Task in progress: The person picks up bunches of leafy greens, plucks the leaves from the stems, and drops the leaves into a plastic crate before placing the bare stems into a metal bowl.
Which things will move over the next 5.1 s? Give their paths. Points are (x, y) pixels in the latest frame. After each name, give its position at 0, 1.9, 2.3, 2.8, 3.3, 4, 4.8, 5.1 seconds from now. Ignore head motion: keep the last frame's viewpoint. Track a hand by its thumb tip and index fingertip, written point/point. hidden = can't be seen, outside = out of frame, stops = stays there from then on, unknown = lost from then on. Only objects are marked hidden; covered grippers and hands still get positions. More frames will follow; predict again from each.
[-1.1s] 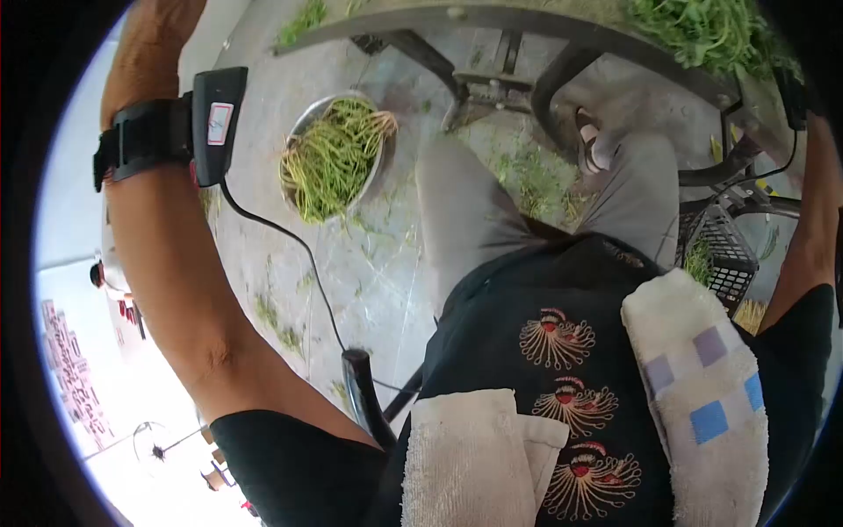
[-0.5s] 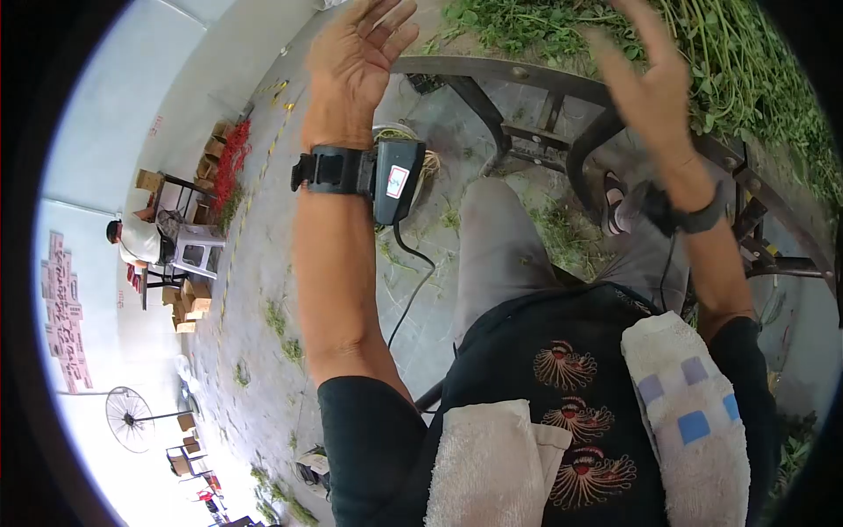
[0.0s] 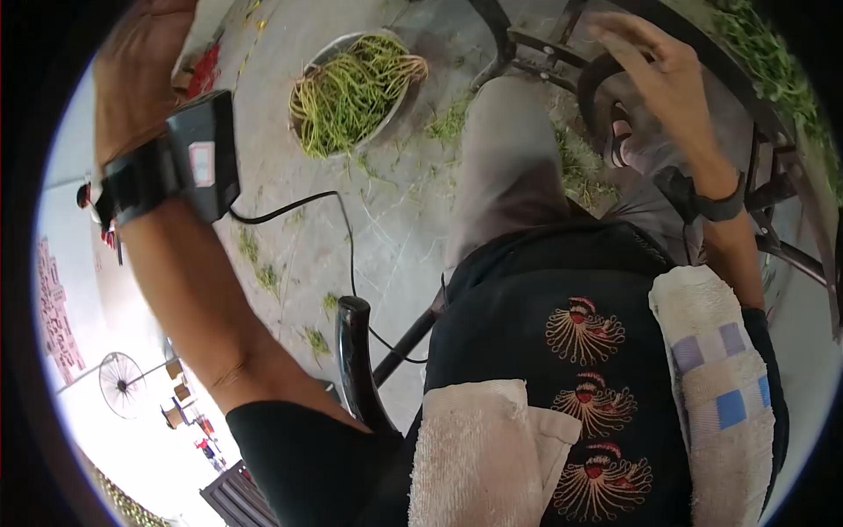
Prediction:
right hand: (608, 46)/(597, 21) (611, 116)/(601, 110) (626, 107)/(618, 113) (616, 104)/(606, 104) (628, 125)/(622, 126) unknown

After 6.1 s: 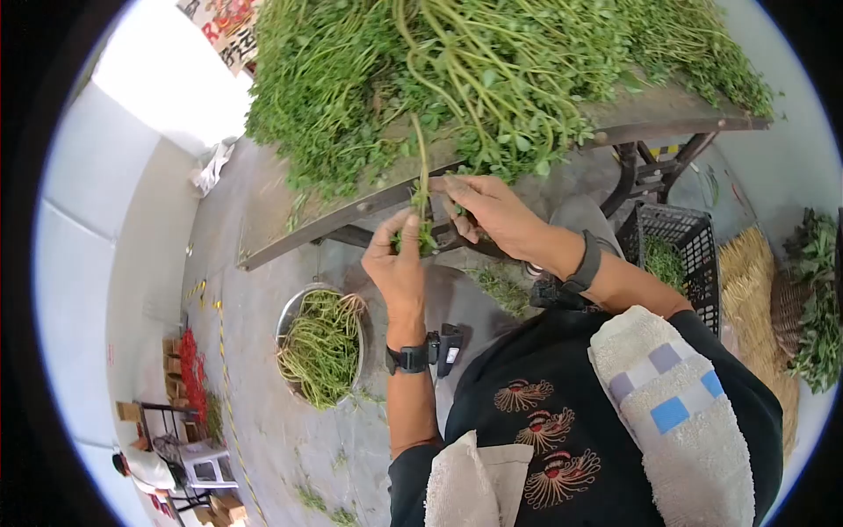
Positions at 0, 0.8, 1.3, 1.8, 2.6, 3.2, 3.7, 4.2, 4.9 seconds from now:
branching bunch of long-stemmed leafy greens: (474, 72) (474, 72) (474, 72) (474, 72) (486, 62) (486, 54) (488, 56) (491, 44) (484, 53)
small single leafy sprig: (421, 204) (460, 243) (469, 247) (531, 206) hidden hidden hidden hidden hidden
handful of plucked leafy tips: hidden hidden hidden hidden hidden (563, 174) (526, 171) (522, 165) (583, 189)
left hand: (413, 218)/(409, 211) (468, 226)/(472, 226) (479, 230)/(484, 226) (447, 152)/(414, 131) (500, 111)/(503, 127) (472, 89)/(480, 88) (487, 96)/(494, 101) (495, 95)/(506, 101) (455, 92)/(472, 98)
right hand: (447, 184)/(431, 195) (483, 250)/(476, 246) (492, 245)/(479, 245) (529, 209)/(524, 209) (506, 163)/(501, 166) (564, 146)/(552, 151) (535, 142)/(528, 132) (528, 127)/(522, 143) (561, 150)/(556, 147)

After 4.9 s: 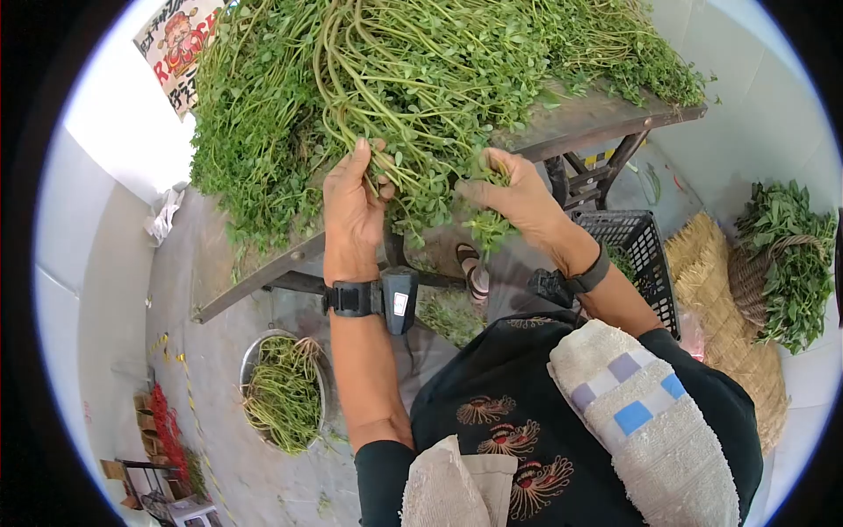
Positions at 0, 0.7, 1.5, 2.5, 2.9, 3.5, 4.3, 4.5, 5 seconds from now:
branching bunch of long-stemmed leafy greens: (393, 95) (393, 92) (396, 91) (397, 92) (391, 94) (389, 96) (393, 91) (393, 95) (385, 115)
handful of plucked leafy tips: (487, 217) (458, 166) (455, 200) (495, 198) (470, 214) (463, 209) (452, 230) (446, 237) (453, 282)
left hand: (360, 141)/(378, 144) (364, 144)/(376, 148) (407, 134)/(415, 142) (398, 129)/(403, 140) (401, 135)/(411, 142) (384, 139)/(398, 146) (392, 135)/(404, 143) (388, 140)/(400, 146) (358, 149)/(353, 163)
right hand: (460, 184)/(458, 181) (459, 125)/(457, 136) (440, 171)/(442, 155) (469, 154)/(465, 156) (443, 166)/(434, 180) (454, 158)/(445, 170) (432, 168)/(425, 187) (415, 217)/(421, 215) (424, 263)/(424, 262)

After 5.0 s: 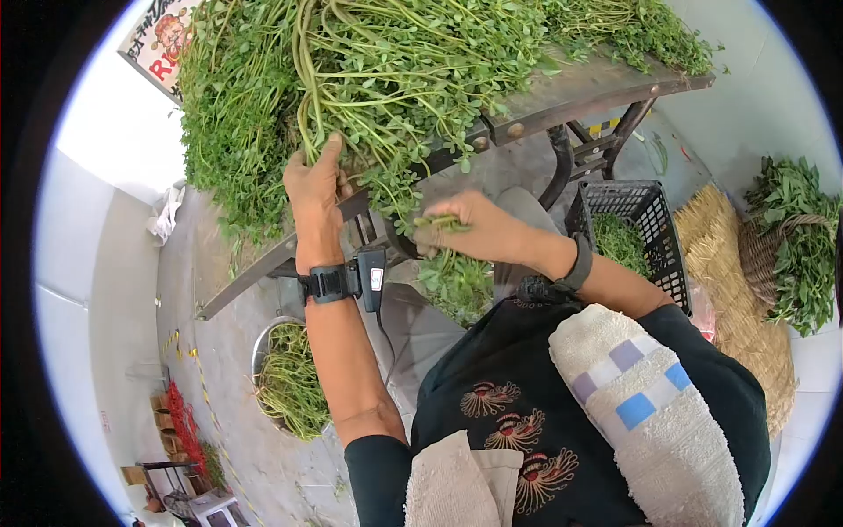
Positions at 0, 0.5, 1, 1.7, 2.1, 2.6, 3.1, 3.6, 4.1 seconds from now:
handful of plucked leafy tips: (450, 266) (411, 221) (437, 217) (457, 223) (433, 186) (442, 209) (468, 211) (453, 184) (484, 282)
left hand: (342, 131)/(339, 145) (366, 141)/(359, 155) (352, 150)/(355, 157) (381, 180)/(381, 177) (401, 125)/(403, 132) (398, 118)/(394, 127) (382, 117)/(394, 123) (399, 120)/(407, 127) (387, 125)/(394, 132)
right hand: (417, 247)/(419, 246) (381, 195)/(388, 177) (423, 178)/(417, 174) (441, 182)/(433, 179) (415, 154)/(427, 141) (426, 182)/(432, 182) (439, 166)/(432, 168) (435, 144)/(433, 150) (451, 247)/(447, 226)

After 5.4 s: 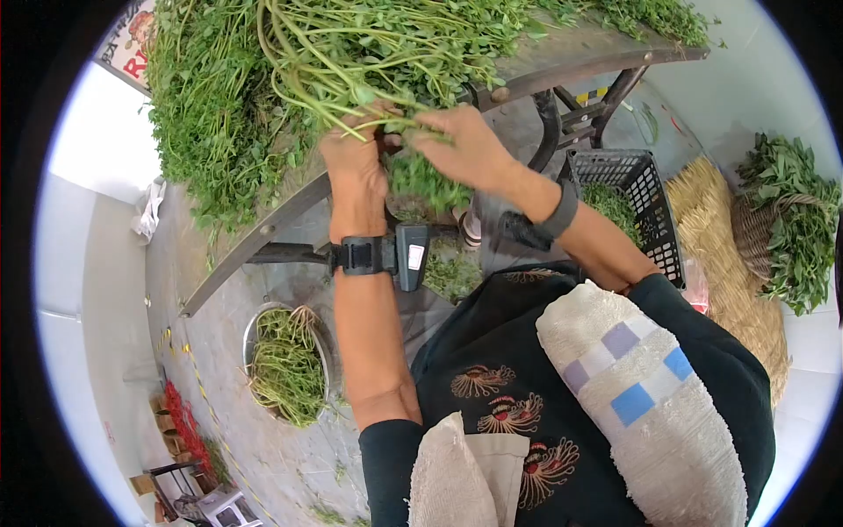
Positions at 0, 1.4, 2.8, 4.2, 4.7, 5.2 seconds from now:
branching bunch of long-stemmed leafy greens: (342, 59) (353, 30) (346, 22) (340, 49) (338, 34) (343, 25)
handful of plucked leafy tips: (428, 178) (630, 190) hidden hidden hidden hidden
handful of plucked leafy tips: hidden hidden hidden (403, 124) (396, 175) (460, 93)
left hand: (376, 93)/(384, 95) (366, 93)/(365, 83) (328, 99)/(343, 100) (319, 108)/(341, 111) (325, 99)/(348, 105) (312, 103)/(330, 108)
right hand: (412, 145)/(415, 135) (629, 162)/(631, 159) (389, 169)/(390, 167) (391, 132)/(388, 141) (386, 144)/(396, 147) (440, 46)/(441, 60)

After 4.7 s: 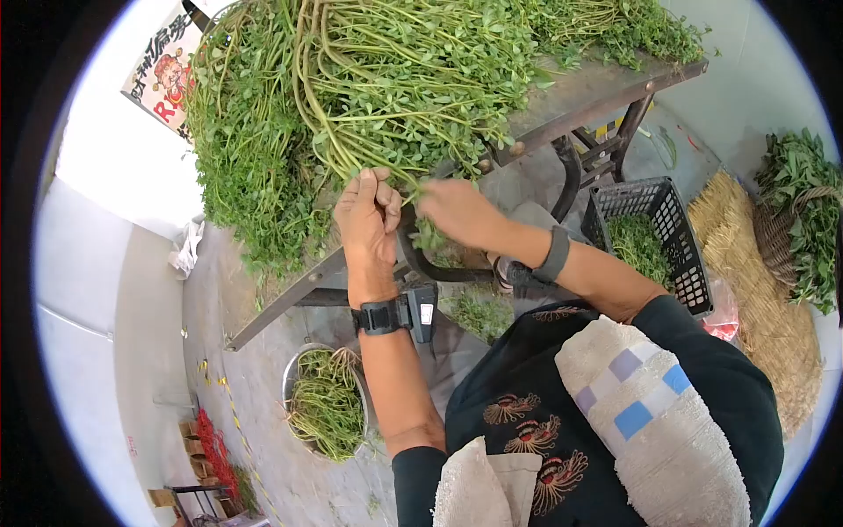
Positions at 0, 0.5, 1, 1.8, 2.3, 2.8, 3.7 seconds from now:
branching bunch of long-stemmed leafy greens: (369, 105) (371, 97) (359, 89) (367, 93) (365, 106) (373, 102) (374, 101)
handful of plucked leafy tips: (429, 231) (477, 159) (392, 132) (459, 158) (446, 186) (440, 245) (436, 180)
left hand: (364, 166)/(384, 171) (353, 170)/(369, 174) (356, 157)/(368, 158) (341, 147)/(358, 153) (343, 151)/(358, 157) (370, 163)/(383, 171) (366, 172)/(384, 180)
right hand: (419, 204)/(428, 205) (456, 119)/(458, 130) (372, 128)/(370, 113) (432, 147)/(425, 150) (419, 188)/(420, 196) (434, 263)/(438, 244) (419, 179)/(420, 187)

